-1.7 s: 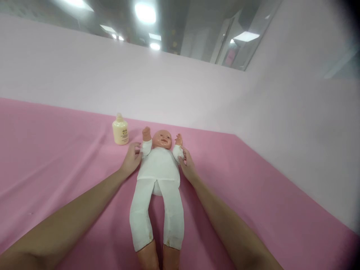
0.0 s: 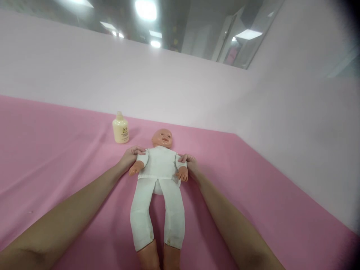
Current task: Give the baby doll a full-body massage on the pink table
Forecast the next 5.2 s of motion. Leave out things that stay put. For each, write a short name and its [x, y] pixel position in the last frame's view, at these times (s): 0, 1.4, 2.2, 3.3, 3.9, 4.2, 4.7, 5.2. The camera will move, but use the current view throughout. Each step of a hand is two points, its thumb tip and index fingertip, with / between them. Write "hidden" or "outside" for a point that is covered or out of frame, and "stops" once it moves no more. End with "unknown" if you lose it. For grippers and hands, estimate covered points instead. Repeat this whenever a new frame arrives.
baby doll in white outfit: [159, 176] [158, 175] [158, 176] [156, 181] [156, 185] [159, 180] [159, 175] [160, 174]
left hand: [144, 155]/[144, 152] [143, 150]/[139, 138] [156, 170]/[152, 165] [144, 146]/[141, 137] [144, 176]/[149, 169] [149, 170]/[154, 164] [149, 143]/[146, 135] [153, 147]/[149, 139]
right hand: [179, 160]/[183, 162] [182, 156]/[186, 144] [178, 179]/[176, 176] [185, 150]/[186, 145] [181, 190]/[172, 180] [179, 180]/[172, 173] [176, 146]/[175, 143] [175, 149]/[176, 143]

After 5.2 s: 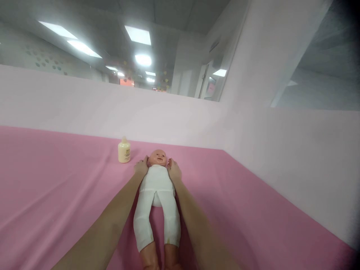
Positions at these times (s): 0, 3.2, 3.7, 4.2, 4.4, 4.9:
left hand: [150, 164]/[147, 157] [121, 166]/[112, 160] stops
right hand: [169, 164]/[169, 159] outside outside unknown

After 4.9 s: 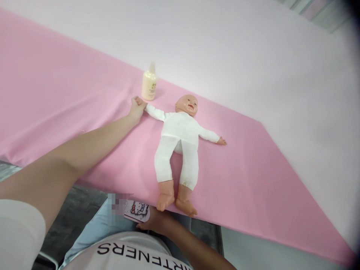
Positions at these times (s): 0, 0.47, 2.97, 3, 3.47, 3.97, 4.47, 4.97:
baby doll in white outfit: [179, 137] [179, 138] [186, 134] [186, 135] [185, 134] [183, 135] [182, 135] [185, 132]
left hand: [146, 104]/[138, 94] [148, 100]/[140, 93] [170, 119]/[176, 110] [171, 120]/[177, 113] [170, 124]/[181, 117] [156, 107]/[155, 102] [151, 103]/[153, 103] [168, 114]/[169, 107]
right hand: [138, 230]/[138, 208] [151, 241]/[149, 201] [201, 164]/[201, 152] [200, 162]/[199, 152] [206, 157]/[208, 137] [193, 192]/[184, 173] [182, 199]/[179, 176] [206, 173]/[223, 144]

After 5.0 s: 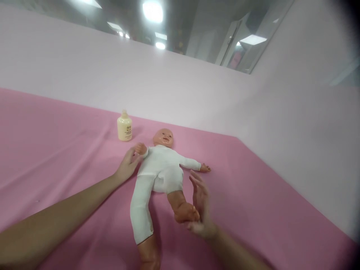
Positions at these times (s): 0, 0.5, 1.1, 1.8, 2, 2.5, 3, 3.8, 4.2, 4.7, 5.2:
left hand: [142, 154]/[142, 146] [147, 162]/[152, 154] [136, 148]/[130, 141] [132, 147]/[127, 141] [131, 147]/[127, 141] [145, 163]/[152, 155] [145, 164]/[153, 155] [142, 166]/[155, 158] [143, 166]/[155, 158] [134, 150]/[136, 146] [128, 147]/[127, 146]
right hand: [184, 224]/[195, 181] [177, 193]/[181, 174] [172, 254]/[169, 207] [156, 259]/[151, 246] [161, 259]/[153, 235] [168, 227]/[168, 193] [165, 211]/[165, 184] [168, 204]/[167, 181] [168, 203]/[165, 181] [168, 257]/[161, 220] [168, 268]/[156, 244]

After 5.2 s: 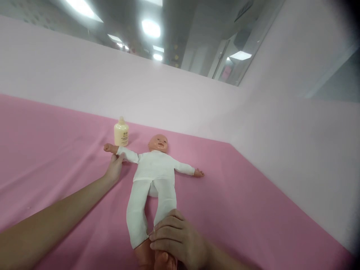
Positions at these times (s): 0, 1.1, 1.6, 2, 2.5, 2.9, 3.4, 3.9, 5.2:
left hand: [124, 152]/[123, 151] [141, 167]/[149, 157] [143, 169]/[149, 159] [132, 156]/[135, 150] [125, 150]/[126, 146] unknown
right hand: [160, 269]/[149, 246] [162, 224]/[163, 189] [162, 210]/[163, 182] [174, 242]/[166, 201] outside/[155, 234] [188, 250]/[167, 217] [180, 241]/[163, 205] [176, 244]/[164, 198] [162, 259]/[156, 233]

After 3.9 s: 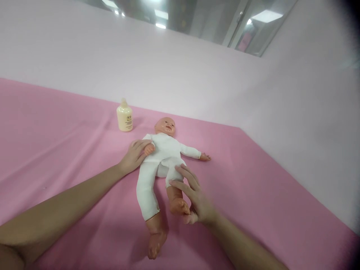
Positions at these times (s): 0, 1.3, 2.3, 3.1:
right hand: [183, 226]/[171, 183] [170, 239]/[164, 214] [179, 210]/[175, 185] [172, 226]/[159, 209]

